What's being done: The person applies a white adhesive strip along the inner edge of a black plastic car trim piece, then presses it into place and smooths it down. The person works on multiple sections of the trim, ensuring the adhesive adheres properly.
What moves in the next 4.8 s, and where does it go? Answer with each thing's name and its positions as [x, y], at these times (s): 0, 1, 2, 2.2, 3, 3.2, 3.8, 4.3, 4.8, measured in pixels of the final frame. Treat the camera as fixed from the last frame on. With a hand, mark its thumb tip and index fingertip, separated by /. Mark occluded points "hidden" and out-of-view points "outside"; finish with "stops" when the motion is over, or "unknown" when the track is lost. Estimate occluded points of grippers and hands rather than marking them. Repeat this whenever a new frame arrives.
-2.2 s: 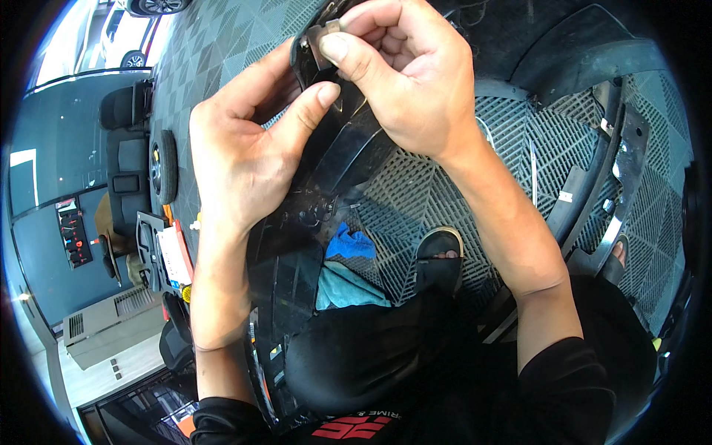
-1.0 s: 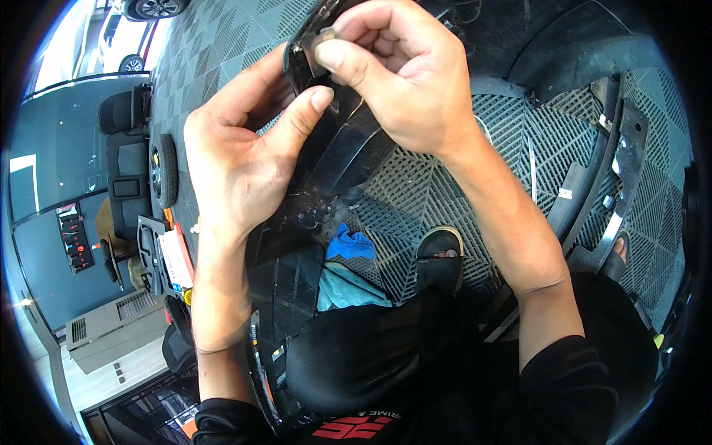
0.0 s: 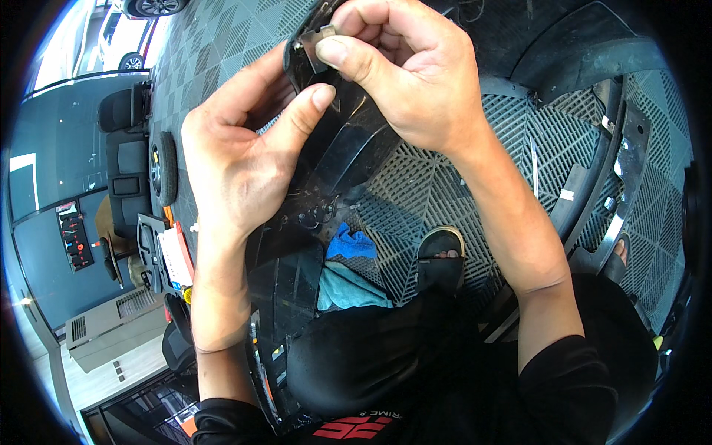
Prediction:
single-edge razor blade: [317, 47] [380, 77] [365, 165] [339, 171] [241, 156] [246, 159] [230, 169] [336, 190] [492, 68]
thin whitish strip of trimmed film: hidden hidden hidden hidden hidden hidden hidden [466, 178] [482, 146]
left hand: [330, 95]/[303, 45] [330, 99]/[301, 47] [352, 219]/[369, 191] [344, 217]/[354, 207] [257, 184]/[253, 180] [261, 186]/[258, 182] [246, 191]/[247, 189] [328, 218]/[339, 199] [502, 99]/[495, 99]
right hand: [327, 53]/[332, 37] [387, 66]/[370, 48] [366, 183]/[368, 111] [348, 192]/[343, 121] [318, 62]/[331, 61] [324, 56]/[335, 57] [444, 53]/[436, 62] [465, 126]/[468, 132] [499, 117]/[503, 128]

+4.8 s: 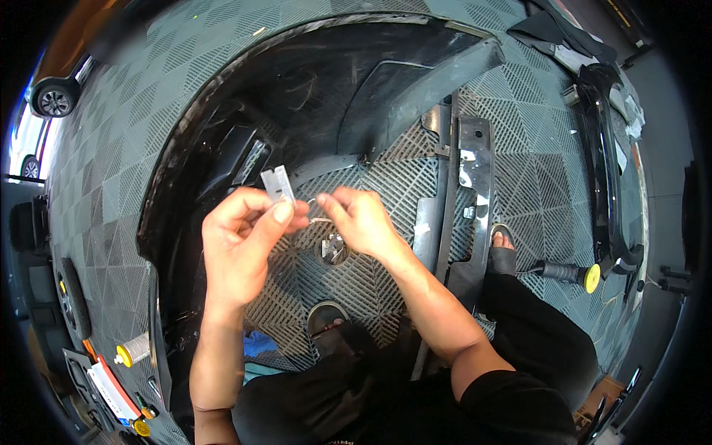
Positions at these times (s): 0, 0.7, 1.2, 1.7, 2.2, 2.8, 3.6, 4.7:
single-edge razor blade: [278, 186] [448, 60] [523, 15] [511, 13] [498, 15] [504, 11] [496, 11] [492, 11]
left hand: [289, 208]/[287, 208] [439, 88]/[425, 78] [471, 36]/[469, 19] [474, 42]/[448, 22] [479, 40]/[454, 28] [477, 41]/[451, 28] [475, 43]/[455, 31] [470, 45]/[452, 29]
right hand: [322, 201]/[331, 207] [459, 75]/[440, 56] [530, 18]/[516, 8] [515, 19]/[503, 13] [507, 20]/[495, 14] [508, 13]/[503, 14] [500, 13]/[495, 16] [496, 12]/[491, 15]

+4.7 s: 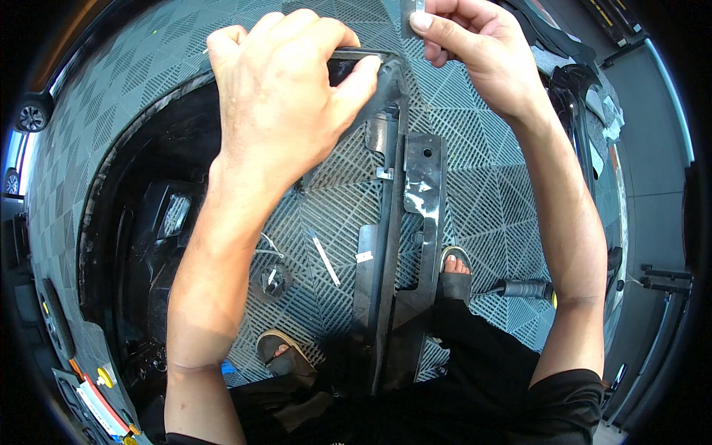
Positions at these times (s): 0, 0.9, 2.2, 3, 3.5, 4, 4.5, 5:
single-edge razor blade: [412, 17] [405, 34] [356, 38] [351, 40] [355, 37] [350, 40] [354, 40] [344, 43]
left hand: [372, 70]/[346, 54] [311, 75]/[315, 40] [284, 45]/[267, 53] [284, 46]/[266, 51] [287, 54]/[267, 57] [288, 48]/[272, 52] stops
right hand: [414, 17]/[415, 22] [408, 42]/[409, 29] [374, 34]/[363, 24] [365, 37]/[349, 26] [369, 36]/[358, 26] [363, 40]/[356, 29] [366, 41]/[355, 29] [360, 42]/[347, 31]

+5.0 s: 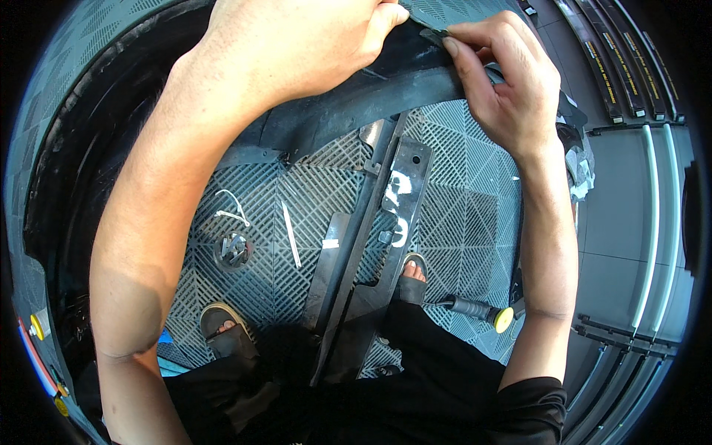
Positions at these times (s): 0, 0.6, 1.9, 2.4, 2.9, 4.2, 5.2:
single-edge razor blade: [438, 38] [436, 37] [526, 44] [469, 69] [440, 61] [400, 40] [398, 47]
left hand: [401, 13]/[374, 9] [402, 18]/[378, 12] [404, 15]/[436, 3] [442, 111]/[445, 72] [431, 103]/[417, 70] [390, 55]/[382, 49] [390, 67]/[383, 58]
right hand: [451, 45]/[447, 30] [453, 47]/[462, 42] [527, 58]/[545, 55] [468, 80]/[480, 83] [430, 76]/[445, 73] [391, 50]/[428, 35] [387, 55]/[429, 40]

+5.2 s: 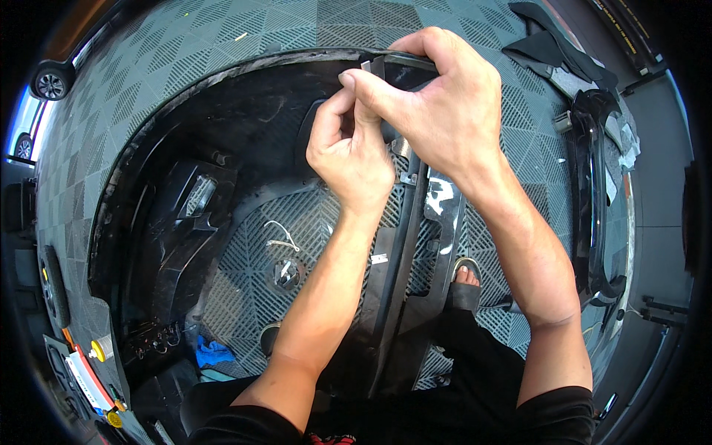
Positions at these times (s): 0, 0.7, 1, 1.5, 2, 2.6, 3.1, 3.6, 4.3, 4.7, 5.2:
left hand: [369, 90]/[364, 81] [370, 81]/[366, 78] [370, 84]/[360, 79] [372, 87]/[359, 80] [373, 80]/[362, 73] [375, 79]/[369, 77] [378, 81]/[374, 78] [380, 81]/[376, 83] [379, 78]/[372, 81] [380, 80]/[370, 81] [388, 80]/[373, 80]

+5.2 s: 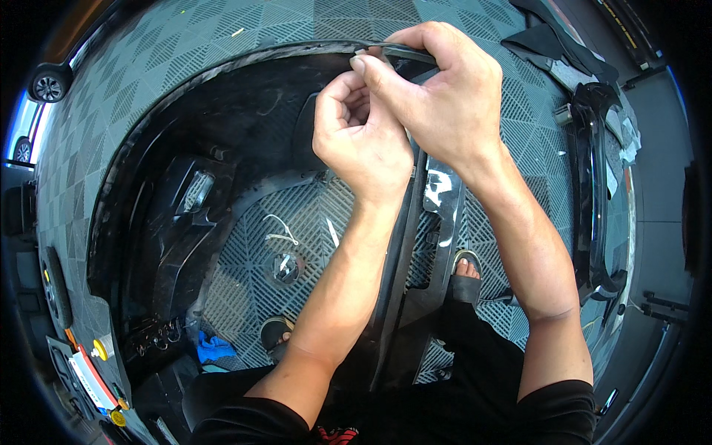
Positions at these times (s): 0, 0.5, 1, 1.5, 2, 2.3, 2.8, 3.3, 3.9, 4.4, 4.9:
single-edge razor blade: [372, 53] [365, 52] [369, 54] [373, 55] [373, 54] [373, 57] [375, 54] [304, 169] [319, 216] [320, 225] [313, 227]
slim silver utility knife: [333, 231] [333, 231] [333, 231] [333, 231] [333, 231] [333, 231] [333, 231] [333, 231] [335, 246] [348, 239] [429, 137]
left hand: [382, 70]/[367, 70] [379, 71]/[363, 70] [382, 73]/[362, 66] [384, 73]/[365, 67] [388, 77]/[364, 68] [389, 80]/[363, 70] [383, 90]/[359, 85] [313, 178]/[292, 164] [315, 218]/[315, 215] [312, 226]/[314, 223] [307, 215]/[304, 213]
right hand: [366, 63]/[393, 42] [370, 62]/[395, 40] [363, 58]/[392, 36] [364, 57]/[394, 38] [362, 59]/[392, 39] [365, 63]/[394, 43] [372, 64]/[386, 43] [465, 66]/[451, 81] [341, 259]/[354, 252] [366, 253]/[372, 245] [490, 164]/[485, 147]

